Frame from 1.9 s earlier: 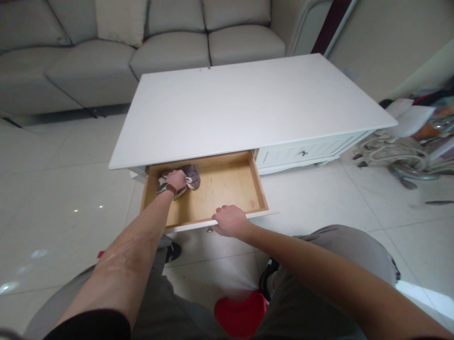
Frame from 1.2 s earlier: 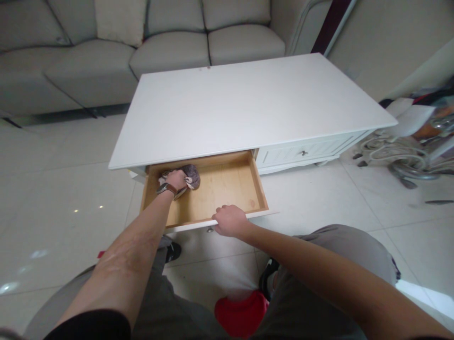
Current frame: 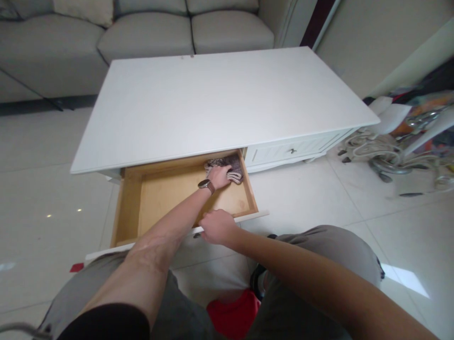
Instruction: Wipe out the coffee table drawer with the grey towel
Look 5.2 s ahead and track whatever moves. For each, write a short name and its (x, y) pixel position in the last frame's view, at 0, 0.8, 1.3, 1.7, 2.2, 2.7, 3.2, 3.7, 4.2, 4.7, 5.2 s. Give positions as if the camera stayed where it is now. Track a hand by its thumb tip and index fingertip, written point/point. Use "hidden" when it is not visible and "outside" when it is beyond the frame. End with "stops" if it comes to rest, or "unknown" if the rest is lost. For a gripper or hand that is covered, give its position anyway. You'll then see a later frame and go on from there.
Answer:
grey patterned towel: (226, 171) (229, 183) (210, 174) (224, 171) (225, 173) (231, 191) (230, 194) (223, 193) (184, 196) (159, 185) (159, 181)
left hand: (228, 179)/(229, 171) (227, 194)/(238, 186) (215, 184)/(220, 171) (228, 183)/(236, 169) (229, 184)/(237, 173) (235, 203)/(237, 200) (236, 205)/(242, 205) (219, 205)/(233, 205) (179, 207)/(197, 197) (158, 201)/(169, 181) (157, 195)/(168, 175)

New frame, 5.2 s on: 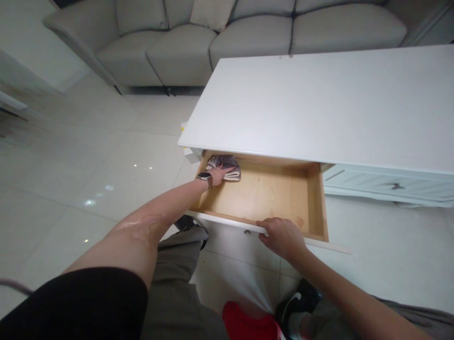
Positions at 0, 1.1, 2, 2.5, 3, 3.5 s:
grey patterned towel: (224, 169) (221, 197) (244, 176) (247, 176) (254, 179) (266, 202)
left hand: (219, 180)/(232, 166) (212, 198)/(217, 195) (243, 182)/(246, 177) (248, 183)/(251, 176) (258, 187)/(268, 181) (261, 221)/(273, 225)

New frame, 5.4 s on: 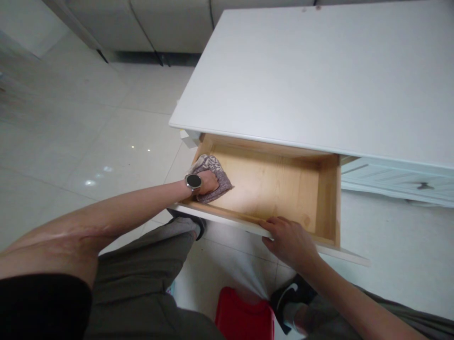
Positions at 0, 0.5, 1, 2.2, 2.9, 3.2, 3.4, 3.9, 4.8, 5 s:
grey patterned towel: hidden hidden (215, 181) (276, 192) (294, 198) (287, 195) (264, 175) (254, 166) (277, 172) (245, 164)

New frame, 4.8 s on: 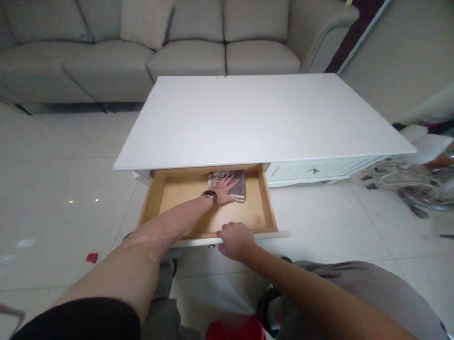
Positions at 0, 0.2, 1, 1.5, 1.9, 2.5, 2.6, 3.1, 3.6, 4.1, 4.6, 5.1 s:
grey patterned towel: (228, 186) (200, 187) (183, 199) (182, 201) (207, 198) (245, 192) (246, 193) (247, 199) (236, 206) (184, 209) (180, 209) (183, 200)
left hand: (236, 199)/(238, 180) (207, 199)/(208, 180) (185, 219)/(187, 195) (190, 217)/(190, 198) (219, 208)/(213, 195) (259, 201)/(255, 192) (257, 196)/(254, 189) (253, 214)/(260, 203) (234, 220)/(245, 215) (185, 228)/(197, 208) (177, 225)/(188, 207) (181, 205)/(187, 192)
right hand: (220, 244)/(223, 239) (221, 243)/(223, 239) (225, 241)/(226, 235) (224, 240)/(225, 234) (222, 240)/(225, 234) (222, 240)/(226, 233) (222, 240)/(226, 234) (221, 241)/(225, 235) (222, 242)/(225, 233) (223, 242)/(230, 236) (223, 241)/(228, 236) (218, 297)/(208, 277)

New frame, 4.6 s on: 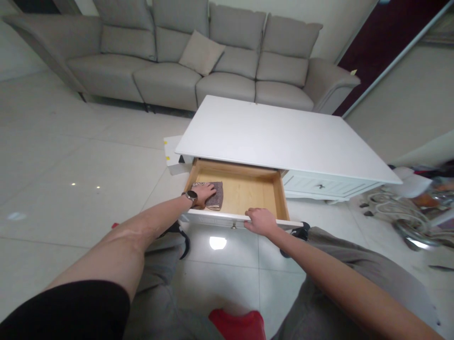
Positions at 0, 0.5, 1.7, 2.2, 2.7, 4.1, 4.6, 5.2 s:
grey patterned towel: (209, 195) (218, 185) hidden (277, 212) (272, 210) (247, 204) (197, 193) (192, 190)
left hand: (204, 207)/(215, 195) (216, 188)/(222, 180) unknown
right hand: (246, 221)/(249, 220) (249, 250)/(241, 237) (280, 198)/(277, 193) (279, 194)/(273, 186) (279, 194)/(274, 191) stops

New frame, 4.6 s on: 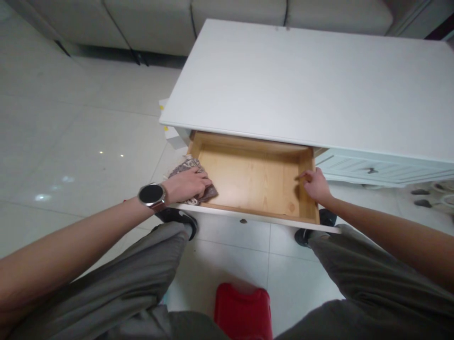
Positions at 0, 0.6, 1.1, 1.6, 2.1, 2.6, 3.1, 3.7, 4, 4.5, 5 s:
grey patterned towel: (195, 181) (188, 178) (190, 179) (192, 177) (197, 165) (201, 151) (202, 149) (202, 152) (201, 150) (202, 149) (198, 157)
left hand: (203, 195)/(199, 199) (186, 188)/(190, 196) (191, 191)/(195, 198) (190, 186)/(203, 185) (190, 176)/(200, 157) (198, 161)/(201, 143) (197, 159)/(202, 141) (194, 166)/(202, 142) (194, 160)/(202, 142) (195, 159)/(201, 140) (191, 171)/(194, 149)

